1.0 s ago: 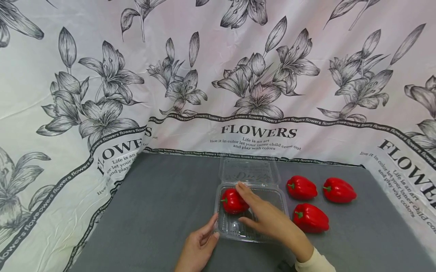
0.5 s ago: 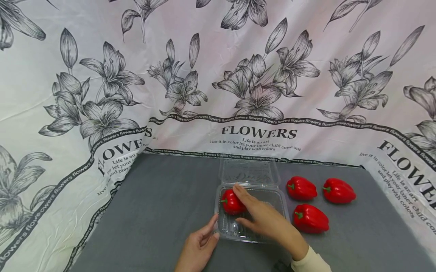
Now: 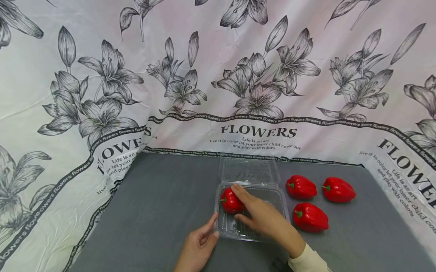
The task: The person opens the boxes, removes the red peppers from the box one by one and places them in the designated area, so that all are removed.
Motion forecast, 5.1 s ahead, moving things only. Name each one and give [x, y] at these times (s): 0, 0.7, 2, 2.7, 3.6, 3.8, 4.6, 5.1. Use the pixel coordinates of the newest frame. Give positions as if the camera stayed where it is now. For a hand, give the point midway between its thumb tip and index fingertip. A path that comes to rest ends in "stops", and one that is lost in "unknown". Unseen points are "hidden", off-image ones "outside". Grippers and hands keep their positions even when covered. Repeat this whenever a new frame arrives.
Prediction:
red bell pepper: [233, 201] [234, 200] [235, 200] [241, 195] [255, 189] [259, 186] [279, 180] [295, 177]
right hand: [237, 201] [236, 199] [239, 197] [246, 194] [260, 188] [264, 186] [284, 179] [301, 176]

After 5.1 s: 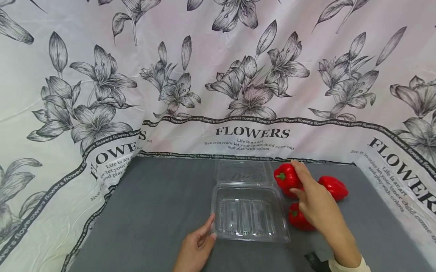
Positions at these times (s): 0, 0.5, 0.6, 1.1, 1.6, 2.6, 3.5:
red bell pepper: [288, 177] [305, 178] [309, 178] [322, 184] [332, 190] [342, 206] [341, 213]
right hand: [295, 175] [311, 176] [314, 176] [326, 181] [336, 187] [346, 202] [344, 209]

